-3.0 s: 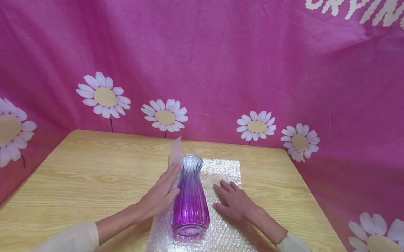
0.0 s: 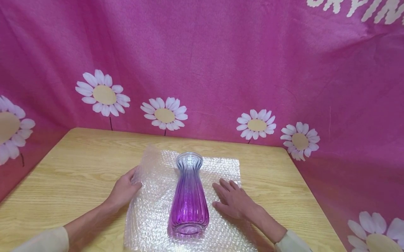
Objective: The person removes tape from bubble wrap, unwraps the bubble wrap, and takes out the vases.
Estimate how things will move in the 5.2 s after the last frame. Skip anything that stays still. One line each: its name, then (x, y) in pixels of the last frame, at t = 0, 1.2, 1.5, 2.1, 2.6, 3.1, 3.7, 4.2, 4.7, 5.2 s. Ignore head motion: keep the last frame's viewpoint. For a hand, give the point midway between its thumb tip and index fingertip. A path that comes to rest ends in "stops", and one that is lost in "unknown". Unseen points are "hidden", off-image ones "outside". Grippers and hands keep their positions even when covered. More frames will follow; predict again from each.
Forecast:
left hand: (145, 173) (157, 178) (162, 177) (172, 173) (179, 170) (186, 171) (191, 172) (196, 176) stops

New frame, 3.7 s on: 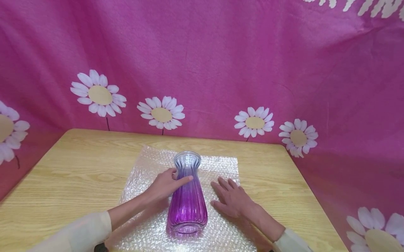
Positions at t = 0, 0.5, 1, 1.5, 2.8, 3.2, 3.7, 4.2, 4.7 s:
purple gradient glass vase: (187, 194) (189, 194) (189, 194) (191, 194) (188, 196) (189, 198) (187, 185) (185, 175) (182, 163)
left hand: (189, 172) (194, 175) (197, 178) (196, 176) (197, 175) (199, 174) (197, 164) (195, 154) (192, 144)

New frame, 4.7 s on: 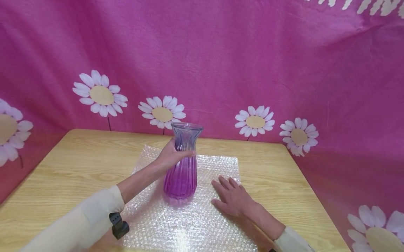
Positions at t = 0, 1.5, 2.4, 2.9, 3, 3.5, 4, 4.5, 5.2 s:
purple gradient glass vase: (183, 162) (179, 138) (179, 132) (179, 131) (179, 130) stops
left hand: (193, 143) (186, 127) (186, 121) (186, 121) (187, 120) (185, 120) (185, 120) (185, 121) (183, 122)

